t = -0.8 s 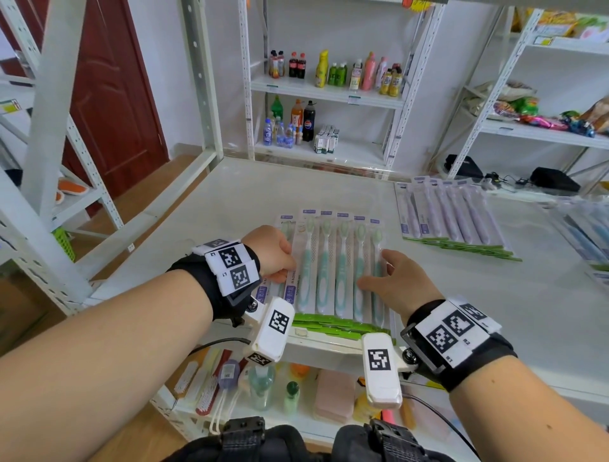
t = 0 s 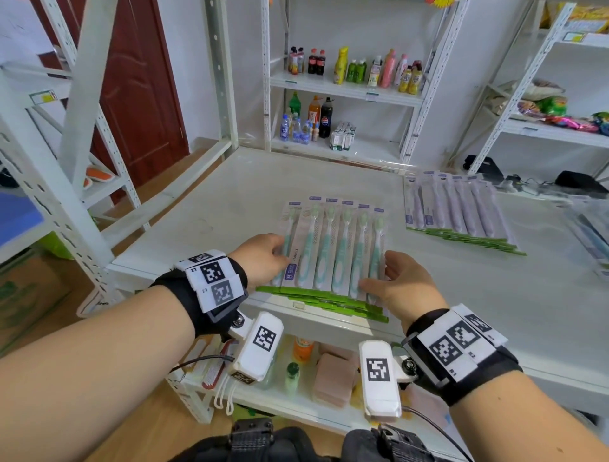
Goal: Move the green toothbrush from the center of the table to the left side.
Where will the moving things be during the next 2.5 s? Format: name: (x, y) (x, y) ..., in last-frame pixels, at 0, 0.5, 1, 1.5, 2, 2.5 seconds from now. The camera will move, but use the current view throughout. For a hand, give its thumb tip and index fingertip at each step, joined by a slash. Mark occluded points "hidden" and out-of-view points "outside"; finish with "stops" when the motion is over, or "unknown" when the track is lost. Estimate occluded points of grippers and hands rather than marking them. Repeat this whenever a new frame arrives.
stack of green toothbrush packs: (330, 255) (335, 255) (341, 235) (340, 205) (341, 187) (342, 183)
left hand: (288, 255)/(290, 255) (292, 254)/(302, 249) (298, 236)/(306, 235) (304, 206)/(306, 211) (307, 188)/(306, 192) (303, 186)/(306, 189)
right hand: (359, 280)/(380, 252) (361, 282)/(386, 251) (365, 263)/(380, 240) (362, 226)/(385, 205) (359, 206)/(382, 189) (365, 199)/(385, 183)

